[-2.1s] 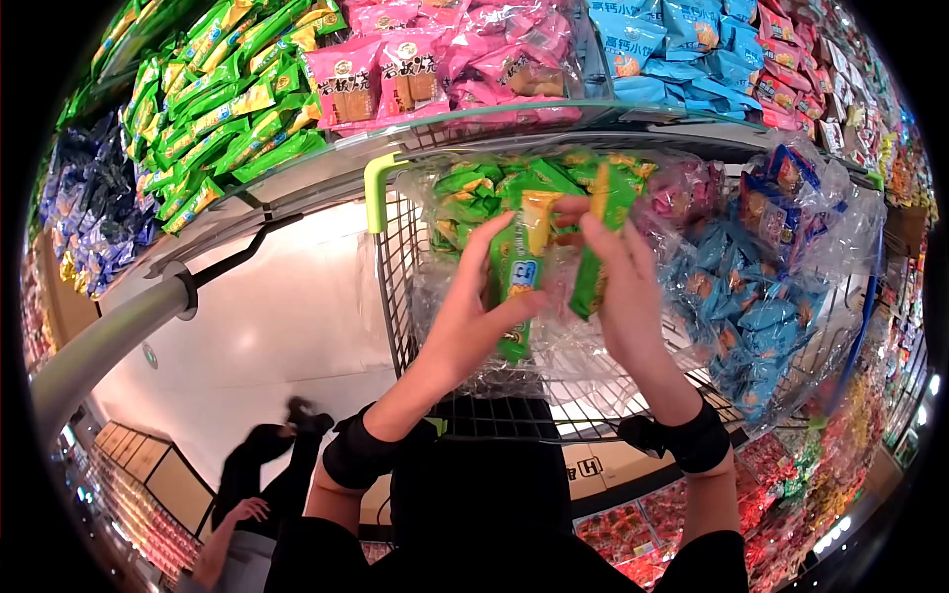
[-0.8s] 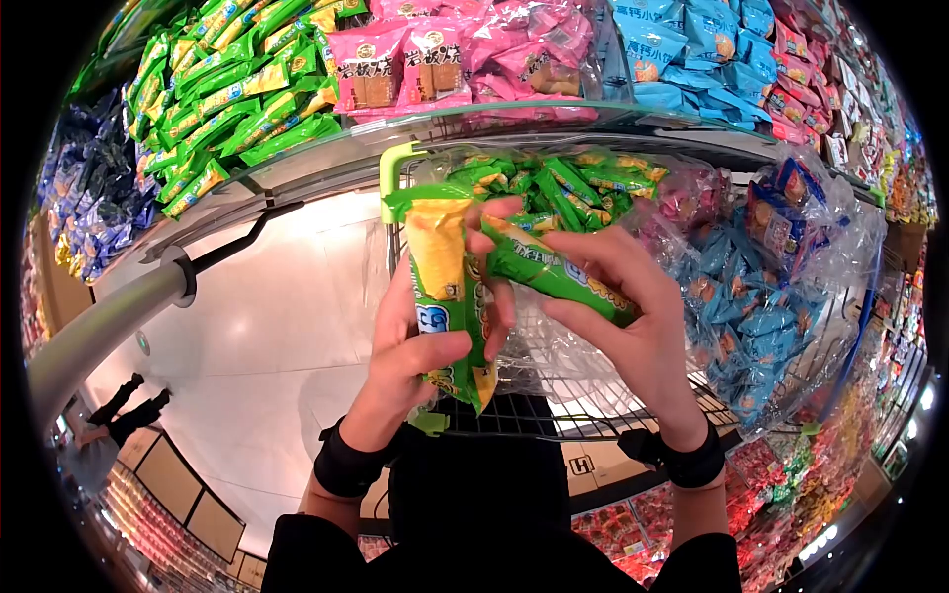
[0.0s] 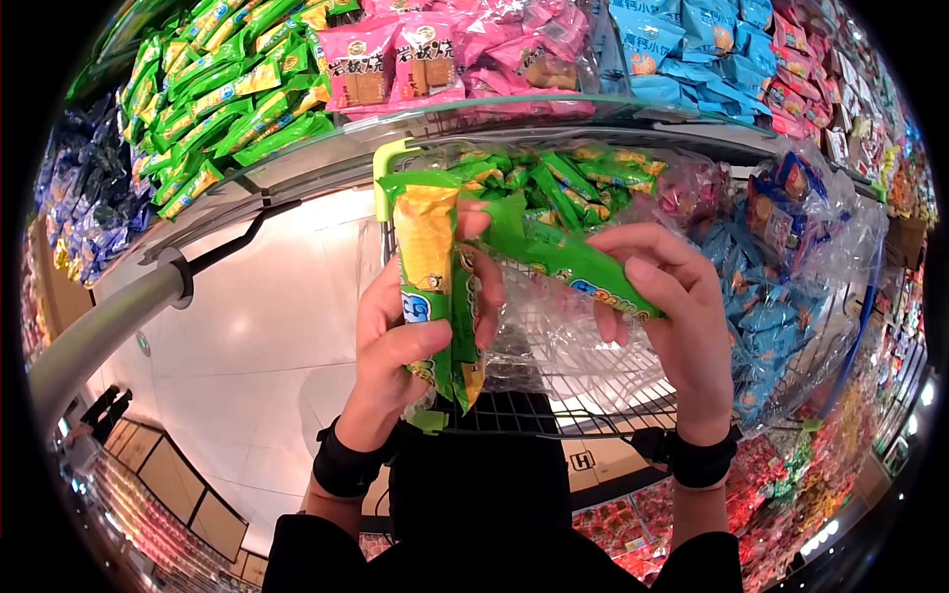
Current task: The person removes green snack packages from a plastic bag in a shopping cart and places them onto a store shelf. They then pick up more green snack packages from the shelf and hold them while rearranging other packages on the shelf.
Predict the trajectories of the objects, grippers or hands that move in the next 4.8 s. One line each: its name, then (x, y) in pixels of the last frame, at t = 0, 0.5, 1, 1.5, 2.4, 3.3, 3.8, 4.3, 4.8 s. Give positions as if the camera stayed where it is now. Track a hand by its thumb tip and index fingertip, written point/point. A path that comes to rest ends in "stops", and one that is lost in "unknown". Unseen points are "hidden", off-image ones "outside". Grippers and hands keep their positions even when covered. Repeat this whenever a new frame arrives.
bunch of green snack packages: (436, 285) (440, 276) (437, 279) (495, 284) (438, 298) (509, 316) (487, 309) (333, 414) (177, 480)
green snack package: (571, 261) (584, 303) (582, 295) (523, 302) (454, 314) (517, 334) (495, 331) hidden hidden
green snack package: hidden hidden hidden hidden hidden hidden (664, 197) (658, 230) (232, 485)
left hand: (438, 330)/(478, 208) (450, 293)/(475, 182) (438, 287)/(448, 186) (505, 268)/(496, 216) (478, 293)/(459, 252) (539, 358)/(540, 265) (525, 353)/(523, 266) (368, 460)/(365, 353) (201, 525)/(180, 477)
right hand: (631, 257)/(596, 238) (590, 327)/(561, 257) (596, 314)/(595, 238) (515, 312)/(528, 264) (552, 193)/(558, 150) (550, 257)/(557, 238) (619, 174)/(619, 162) (657, 249)/(672, 208) (217, 470)/(210, 436)

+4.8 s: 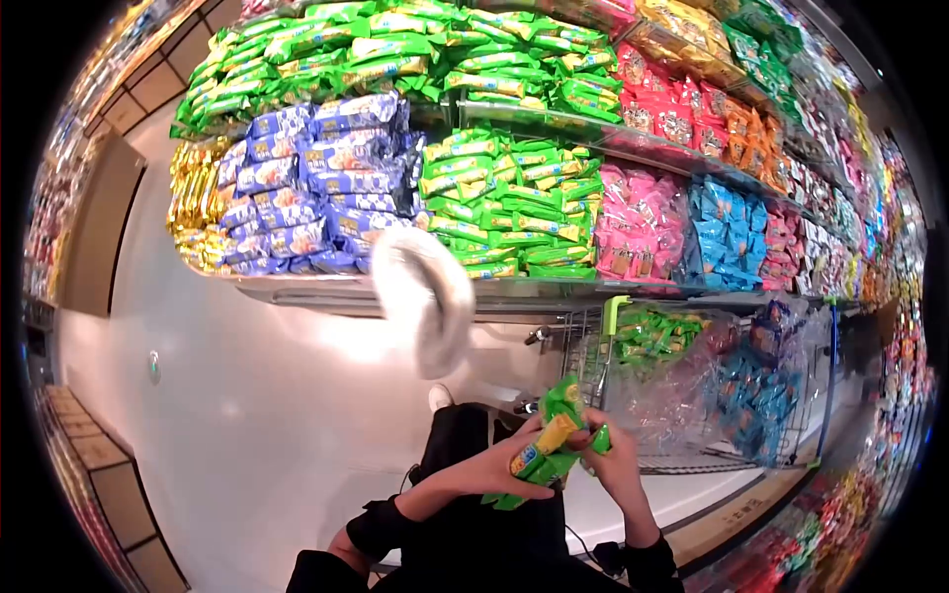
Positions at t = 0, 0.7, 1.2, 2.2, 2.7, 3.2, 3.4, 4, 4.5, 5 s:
bunch of green snack packages: (543, 448) (506, 424) (557, 325) (524, 329) (525, 318) (523, 319) (519, 319) (506, 343) (509, 356) (511, 350)
green snack package: (599, 439) (631, 363) (568, 248) (581, 210) (546, 227) (543, 224) (546, 224) hidden hidden hidden
green snack package: hidden hidden hidden hidden hidden hidden hidden (513, 234) (460, 165) (459, 169)
left hand: (546, 492)/(573, 431) (502, 473)/(533, 400) (572, 370)/(573, 311) (546, 363)/(539, 314) (549, 349)/(539, 300) (545, 350)/(533, 302) (543, 351)/(531, 299) (528, 380)/(512, 320) (532, 397)/(522, 339) unknown
right hand: (578, 437)/(586, 409) (643, 327)/(645, 322) (581, 244)/(589, 231) (601, 227)/(603, 200) (570, 241)/(566, 214) (564, 240)/(563, 216) (568, 240)/(567, 215) (516, 240)/(517, 218) (472, 174)/(464, 163) (487, 168)/(483, 162)

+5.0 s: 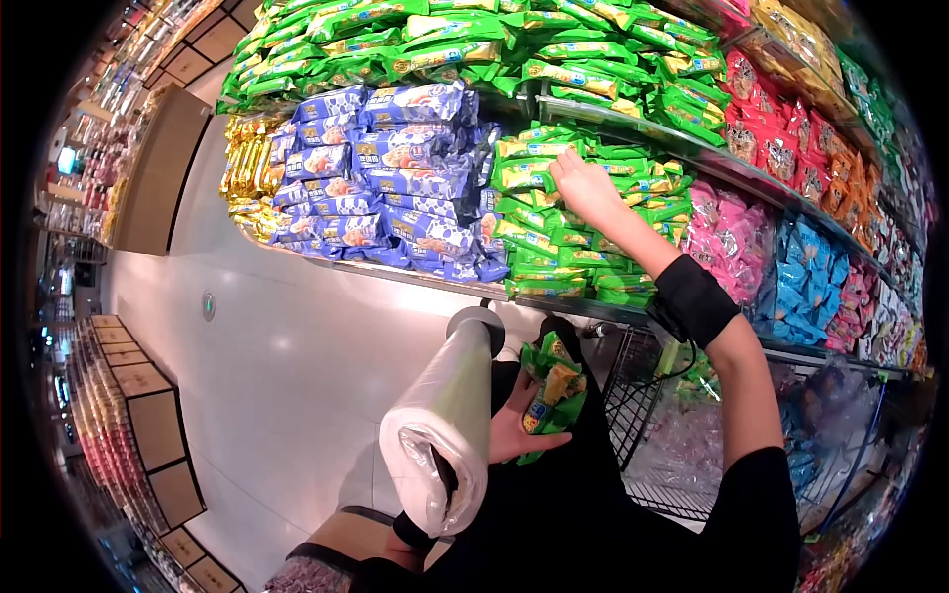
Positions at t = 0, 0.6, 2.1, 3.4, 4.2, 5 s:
bunch of green snack packages: (554, 398) (558, 390) (540, 395) (557, 396) (541, 386) (526, 381)
green snack package: hidden hidden (518, 213) (619, 195) (597, 232) (559, 206)
right hand: (566, 178)/(562, 171) (567, 174)/(563, 172) (517, 233)/(514, 223) (647, 137)/(632, 154) (611, 227)/(615, 222) (563, 210)/(571, 198)

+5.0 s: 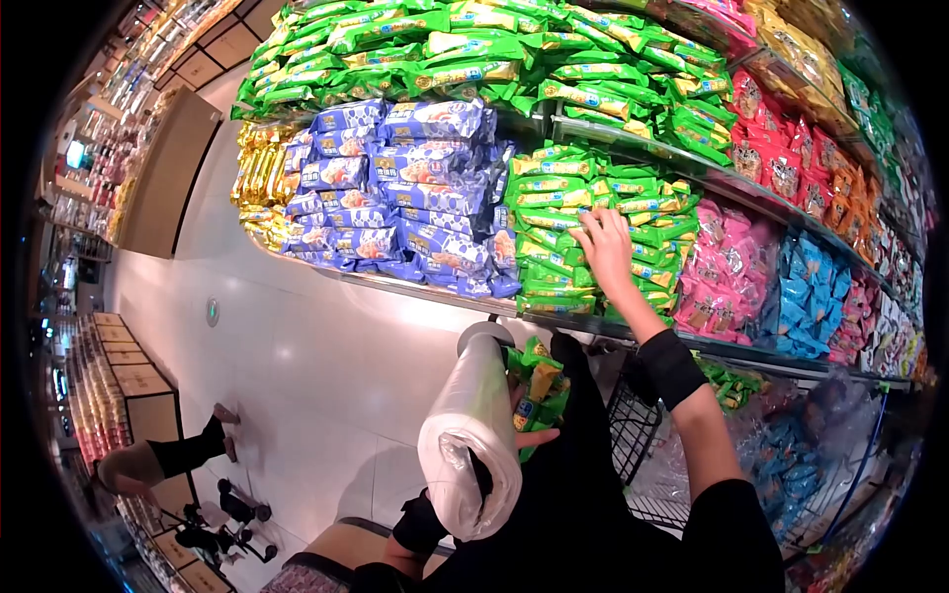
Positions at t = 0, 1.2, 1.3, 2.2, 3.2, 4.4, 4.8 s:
green snack package: hidden (673, 206) (678, 213) (662, 197) (636, 210) hidden hidden
left hand: (553, 429)/(532, 366) (570, 433)/(565, 375) (573, 434)/(569, 376) (564, 428)/(549, 361) (574, 427)/(569, 372) (569, 425)/(551, 360) (558, 424)/(546, 358)
right hand: (575, 228)/(583, 216) (693, 219)/(691, 198) (699, 225)/(698, 206) (656, 202)/(662, 183) (630, 225)/(630, 200) (642, 201)/(651, 183) (647, 207)/(653, 185)

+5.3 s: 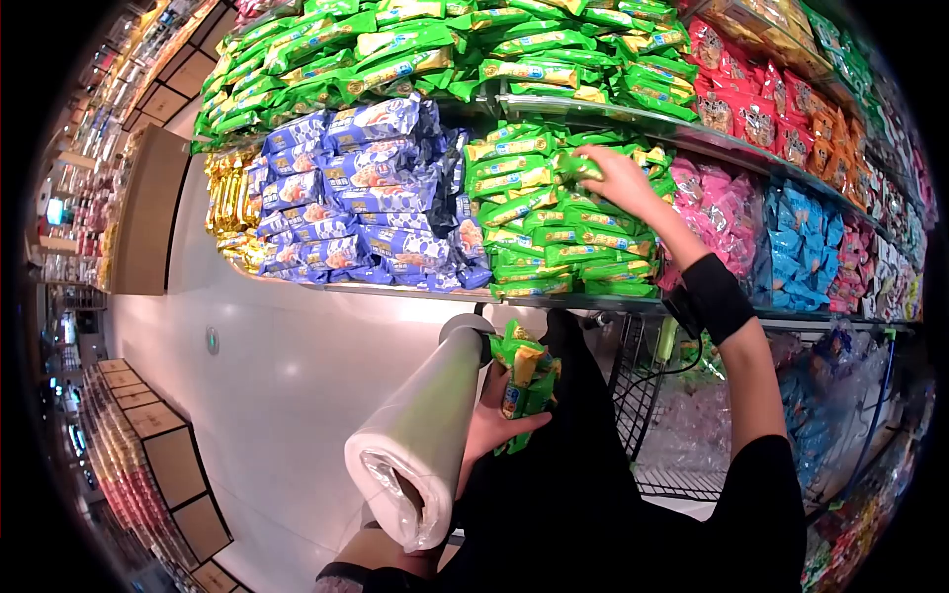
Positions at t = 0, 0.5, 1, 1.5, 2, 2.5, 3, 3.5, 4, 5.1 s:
bunch of green snack packages: (523, 380) (534, 378) (538, 382) (536, 381) (527, 379) (526, 386) (528, 370) (530, 364) (530, 338) (552, 352)
green snack package: (581, 169) (602, 177) hidden hidden hidden hidden hidden hidden hidden hidden
green snack package: hidden (649, 163) (625, 181) hidden hidden hidden hidden hidden hidden hidden
green snack package: hidden hidden hidden (635, 141) (585, 212) (524, 187) hidden hidden hidden hidden
green snack package: hidden hidden hidden hidden hidden hidden (507, 160) (547, 183) (532, 213) (513, 208)
left hand: (547, 415)/(530, 354) (552, 413)/(538, 350) (556, 416)/(547, 353) (555, 414)/(546, 351) (546, 411)/(527, 348) (545, 419)/(522, 355) (537, 420)/(526, 363) (542, 420)/(527, 361) (562, 414)/(522, 353) (570, 396)/(552, 339)
right hand: (584, 179)/(581, 146) (630, 183)/(633, 165) (619, 194)/(626, 164) (618, 148)/(631, 132) (575, 187)/(574, 198) (544, 203)/(529, 191) (533, 171)/(516, 145) (543, 132)/(540, 155) (547, 204)/(538, 191) (516, 214)/(520, 193)

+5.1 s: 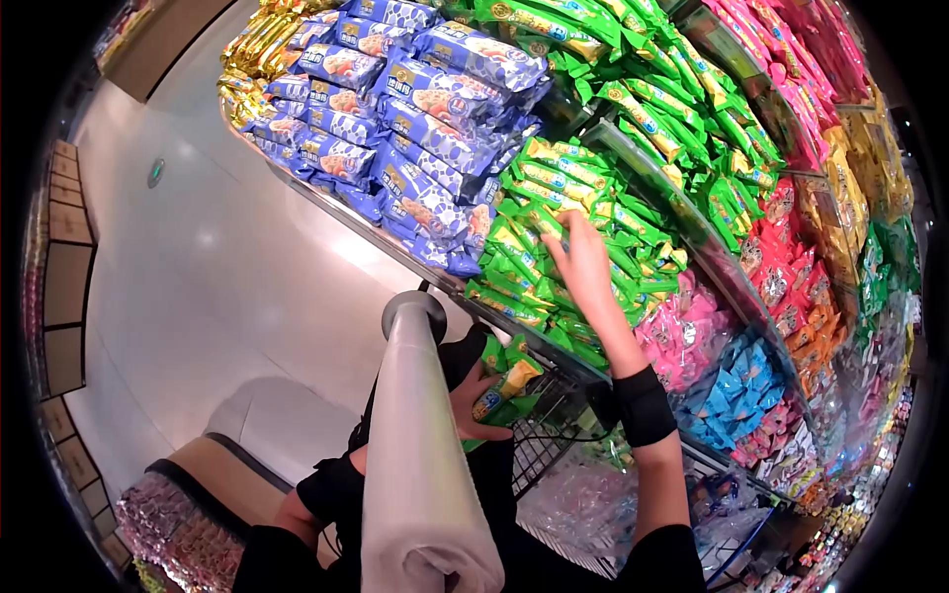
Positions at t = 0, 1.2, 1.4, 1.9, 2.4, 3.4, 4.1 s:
right hand: (545, 233)/(562, 216) (585, 289)/(580, 289) (573, 301)/(571, 301) (523, 254)/(525, 246) (532, 269)/(537, 257) (570, 309)/(581, 288) (548, 352)/(549, 342)

